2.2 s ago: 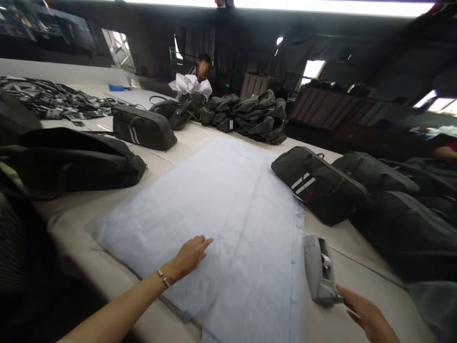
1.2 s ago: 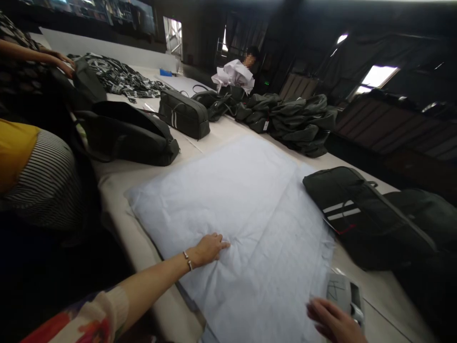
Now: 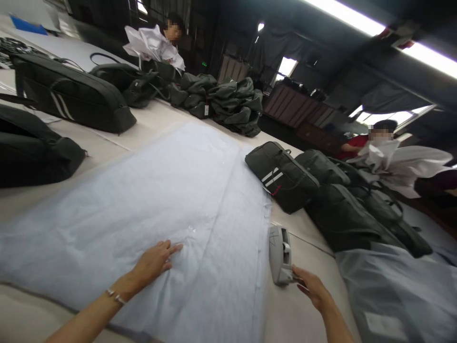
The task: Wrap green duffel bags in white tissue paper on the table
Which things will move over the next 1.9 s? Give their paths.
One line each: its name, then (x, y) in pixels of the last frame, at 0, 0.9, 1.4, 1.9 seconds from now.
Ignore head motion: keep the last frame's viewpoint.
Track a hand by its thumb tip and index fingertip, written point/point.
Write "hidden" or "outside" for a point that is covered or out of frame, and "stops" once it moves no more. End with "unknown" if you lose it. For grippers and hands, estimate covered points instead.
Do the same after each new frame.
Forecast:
piece of clear tape: hidden hidden (220, 192) (209, 192)
left hand: (164, 265)/(181, 247) (164, 265)/(180, 247) (165, 272)/(181, 251) (174, 264)/(184, 254)

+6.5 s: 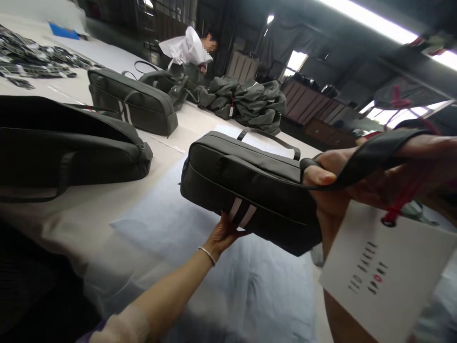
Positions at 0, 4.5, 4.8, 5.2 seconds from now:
green duffel bag with white stripes: (251, 191) (238, 201) (238, 205) (234, 199)
left hand: (225, 207)/(236, 206) (183, 182)/(179, 182) (230, 238)/(235, 227) (251, 247)/(252, 254)

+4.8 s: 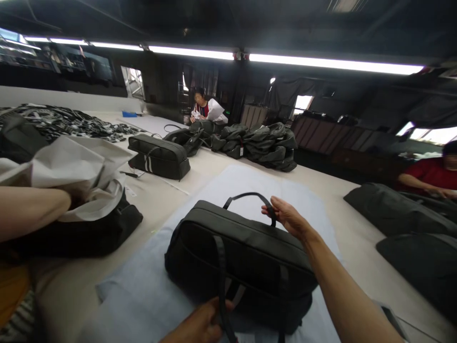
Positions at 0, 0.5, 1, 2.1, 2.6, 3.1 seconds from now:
green duffel bag with white stripes: (241, 267) (234, 258) (231, 262) (212, 294) (230, 275) (226, 251)
left hand: (226, 330)/(236, 306) outside (201, 236)/(201, 236) (210, 237)/(214, 227) (240, 325)/(232, 315) (250, 269)/(253, 239)
right hand: (269, 196)/(267, 197) (275, 309)/(258, 262) outside (263, 233)/(265, 245) (265, 190)/(262, 187) (245, 224)/(248, 225)

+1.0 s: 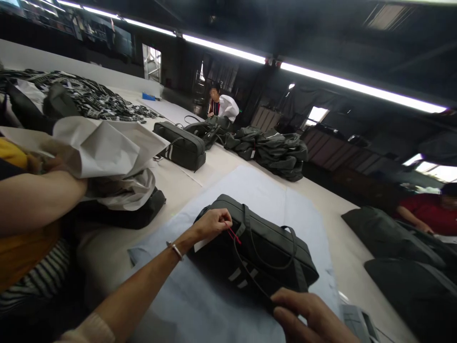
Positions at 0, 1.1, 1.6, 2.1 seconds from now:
green duffel bag with white stripes: (257, 250) (257, 266) (252, 260) (239, 242)
left hand: (230, 225)/(229, 225) (240, 227)/(244, 220) (250, 301)/(245, 292) (270, 258)/(274, 235)
right hand: (274, 314)/(273, 325) (309, 229)/(302, 239) (288, 198)/(284, 195) (256, 223)/(258, 224)

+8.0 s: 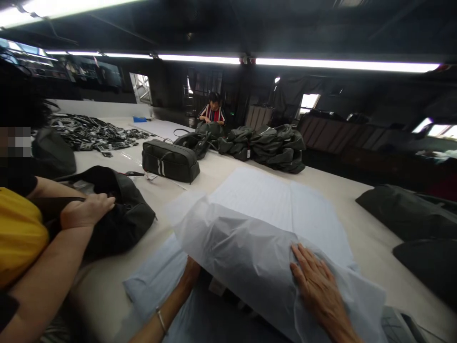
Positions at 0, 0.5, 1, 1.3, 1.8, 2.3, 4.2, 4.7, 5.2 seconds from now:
white tissue paper sheet: (261, 262) (270, 260) (265, 256) (259, 262) (260, 265) (268, 273) (245, 305) (242, 275) (253, 270)
right hand: (294, 270)/(292, 248) (323, 285)/(316, 260) (317, 285)/(312, 260) (318, 276)/(313, 256) (325, 279)/(324, 256) outside unknown

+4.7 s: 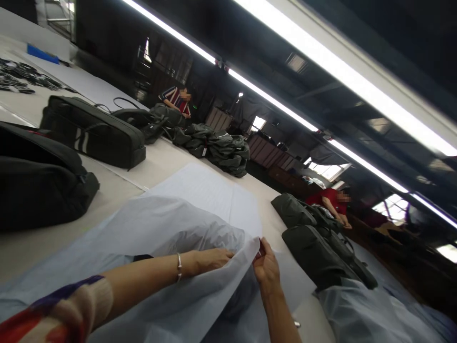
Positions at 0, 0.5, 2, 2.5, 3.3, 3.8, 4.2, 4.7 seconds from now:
white tissue paper sheet: (179, 267) (189, 262) (200, 253) (215, 250) (219, 247) (217, 243) (210, 238) (206, 237)
right hand: (260, 239)/(261, 241) (251, 241)/(251, 238) (253, 241)/(253, 241) (281, 264)/(278, 266) (293, 244)/(297, 236) (250, 233)/(251, 234) (246, 235)/(247, 237) (267, 230)/(263, 227)

